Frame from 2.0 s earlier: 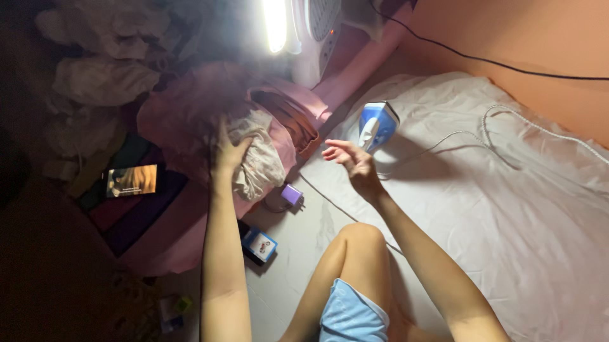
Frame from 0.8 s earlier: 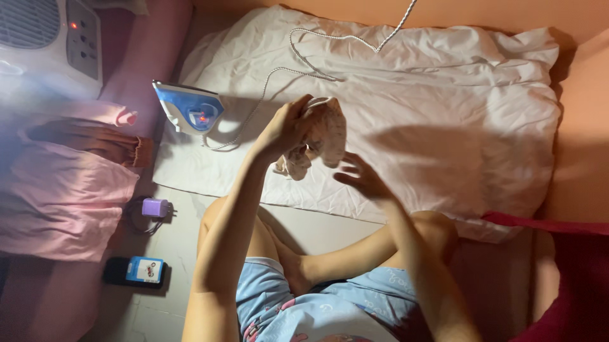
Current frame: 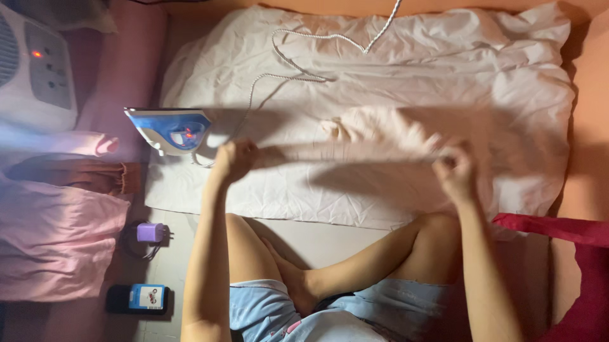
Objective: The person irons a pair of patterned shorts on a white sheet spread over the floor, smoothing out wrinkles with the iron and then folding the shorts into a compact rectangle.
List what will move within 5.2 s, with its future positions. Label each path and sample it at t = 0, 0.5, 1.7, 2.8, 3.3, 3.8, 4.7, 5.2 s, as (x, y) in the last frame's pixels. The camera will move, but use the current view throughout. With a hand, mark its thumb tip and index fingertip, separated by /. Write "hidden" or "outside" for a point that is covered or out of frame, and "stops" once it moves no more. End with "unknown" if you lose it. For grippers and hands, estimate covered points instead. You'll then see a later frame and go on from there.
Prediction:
cream patterned shorts: (366, 141) (348, 168) (340, 173) (342, 174) (338, 173) (331, 167) (343, 188) (344, 166)
left hand: (254, 150)/(252, 151) (321, 121)/(308, 119) (255, 143)/(251, 145) (312, 171)/(313, 165) (291, 153)/(301, 156) (244, 142)/(242, 148) (218, 153)/(216, 142) (261, 131)/(254, 126)
right hand: (439, 157)/(439, 155) (405, 156)/(406, 159) (429, 162)/(425, 162) (346, 157)/(335, 156) (348, 153)/(341, 156) (396, 159)/(407, 162) (460, 206)/(465, 188) (403, 138)/(407, 140)

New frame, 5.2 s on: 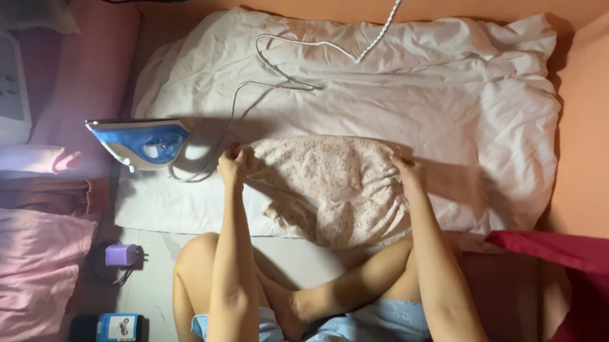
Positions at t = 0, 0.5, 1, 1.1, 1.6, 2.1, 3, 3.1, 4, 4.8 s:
cream patterned shorts: (333, 185) (331, 186) (330, 184) (337, 183) (345, 183) (348, 183) (345, 183) (342, 184) (347, 192) (350, 197)
blue and white iron: (143, 143) (143, 143) (143, 143) (143, 143) (145, 148) (147, 146) (142, 136) (140, 127) (310, 161) (332, 162)
left hand: (244, 149)/(237, 143) (246, 147)/(242, 138) (241, 142)/(238, 141) (223, 154)/(217, 158) (163, 153)/(137, 153) (159, 151)/(145, 155) (150, 145)/(131, 138) (148, 138)/(134, 132) (336, 160)/(323, 158) (356, 161)/(348, 158)
right hand: (393, 156)/(397, 157) (389, 149)/(391, 154) (402, 146)/(407, 154) (402, 146)/(409, 154) (399, 147)/(411, 150) (399, 149)/(412, 152) (409, 151)/(417, 156) (409, 151)/(421, 159) (415, 159)/(415, 167) (414, 160)/(414, 171)

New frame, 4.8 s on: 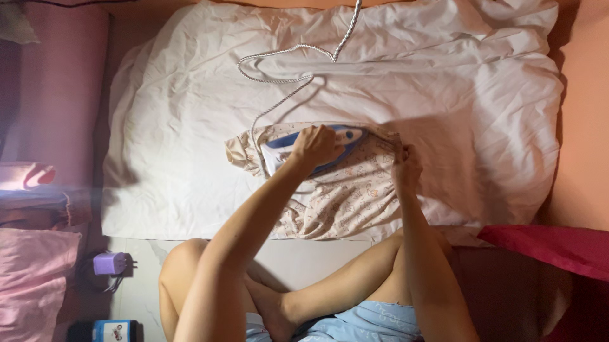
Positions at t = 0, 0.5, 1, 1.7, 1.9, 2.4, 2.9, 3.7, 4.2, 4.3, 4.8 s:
cream patterned shorts: (333, 183) (328, 183) (320, 176) (321, 174) (321, 174) (321, 174) (321, 174) (321, 174) (329, 174) (329, 173) (323, 175)
blue and white iron: (311, 149) (298, 155) (186, 155) (202, 183) (183, 177) (83, 164) (168, 178) (202, 180) (182, 179) (186, 180) (215, 179)
white braided iron cord: (262, 68) (262, 68) (262, 68) (262, 68) (262, 68) (248, 59) (310, 51) (356, 93) (364, 101) stops
left hand: (337, 146)/(328, 143) (325, 150)/(328, 140) (218, 137)/(204, 136) (219, 176)/(202, 170) (174, 168)/(175, 167) (51, 181)/(71, 184) (154, 175)/(163, 181) (217, 159)/(212, 170) (186, 164)/(179, 181) (195, 165)/(189, 182) (223, 156)/(225, 173)
right hand: (398, 142)/(398, 153) (400, 142)/(400, 150) (391, 146)/(407, 141) (315, 150)/(321, 126) (323, 142)/(329, 126) (243, 53)/(260, 38) (298, 39)/(305, 35) (283, 131)/(287, 130) (248, 123)/(246, 128) (246, 124)/(246, 129) (274, 127)/(281, 127)

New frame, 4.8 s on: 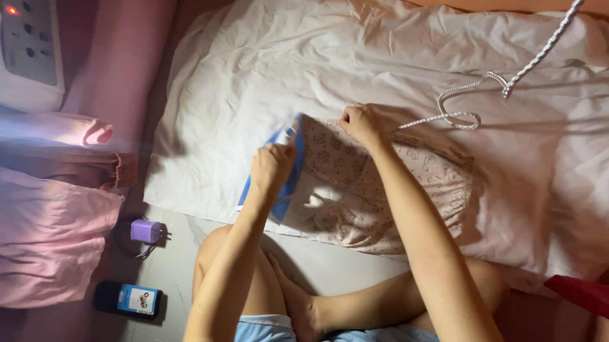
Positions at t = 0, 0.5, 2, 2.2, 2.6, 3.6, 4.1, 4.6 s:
cream patterned shorts: (381, 183) (391, 183) (381, 182) (379, 180) (386, 182) (380, 190) (400, 190) (400, 190)
blue and white iron: (276, 168) (281, 160) (286, 169) (275, 169) (231, 143) (389, 194) (372, 172) (405, 169)
white braided iron cord: (450, 112) (450, 112) (450, 112) (450, 112) (450, 112) (450, 112) (471, 134) outside
left hand: (288, 146)/(286, 164) (293, 138)/(286, 149) (302, 155)/(295, 163) (295, 151)/(286, 161) (238, 128)/(221, 143) (412, 216)/(395, 202) (369, 168)/(363, 166) (437, 180)/(408, 174)
right hand: (339, 122)/(346, 124) (342, 119)/(349, 120) (353, 111)/(356, 116) (356, 108)/(359, 114) (322, 117)/(316, 121) (470, 169)/(477, 169) (501, 137)/(482, 127) (597, 253)/(582, 239)

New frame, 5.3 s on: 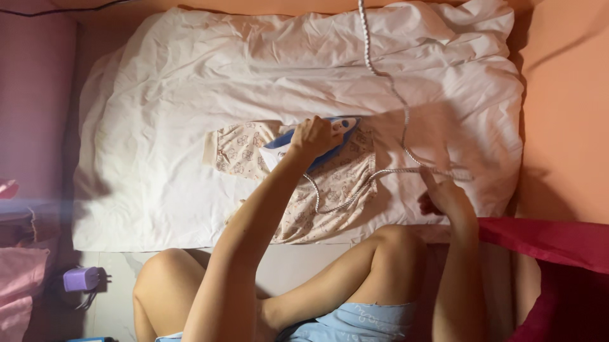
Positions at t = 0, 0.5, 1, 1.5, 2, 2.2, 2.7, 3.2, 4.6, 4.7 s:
blue and white iron: (306, 144) (305, 147) (315, 143) (210, 151) (187, 169) (217, 170) (191, 173) (220, 162) (329, 164) (322, 160)
white braided iron cord: (414, 161) (396, 145) stops
left hand: (339, 135)/(325, 138) (332, 143)/(314, 143) (344, 141)/(326, 136) (226, 145)/(225, 144) (194, 161)/(197, 155) (230, 168)/(230, 167) (206, 157)/(200, 161) (234, 159)/(235, 159) (357, 172)/(338, 166) (346, 161)/(334, 158)
right hand: (423, 170)/(424, 202) (371, 135)/(375, 135) (378, 131)/(380, 136) (381, 130)/(386, 135) (376, 130)/(387, 132) (382, 126)/(389, 130) (381, 126)/(390, 125) (374, 146)/(392, 146) (395, 171)/(398, 174) (395, 171)/(399, 173)

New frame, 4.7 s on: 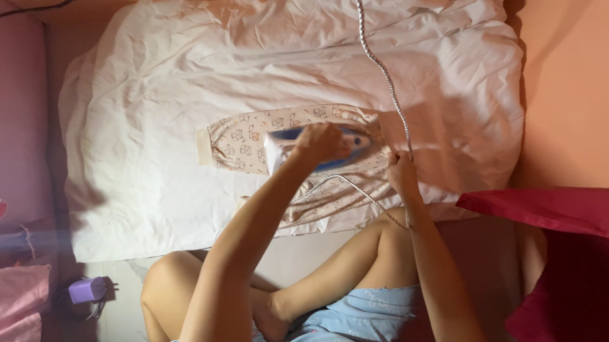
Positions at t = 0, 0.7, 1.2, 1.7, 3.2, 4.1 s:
cream patterned shorts: (306, 163) (304, 162) (308, 156) (309, 144) (287, 111) (290, 109)
blue and white iron: (316, 148) (169, 168) (68, 175) (98, 188) (96, 193) (96, 193)
left hand: (340, 147)/(328, 145) (171, 143)/(159, 161) (62, 191)/(75, 187) (115, 203)/(106, 203) (200, 74)/(170, 61) (261, 195)/(259, 192)
right hand: (392, 153)/(396, 155) (372, 120)/(386, 122) (358, 121)/(380, 116) (359, 139)/(376, 130) (342, 66)/(369, 53) (355, 133)/(370, 114)

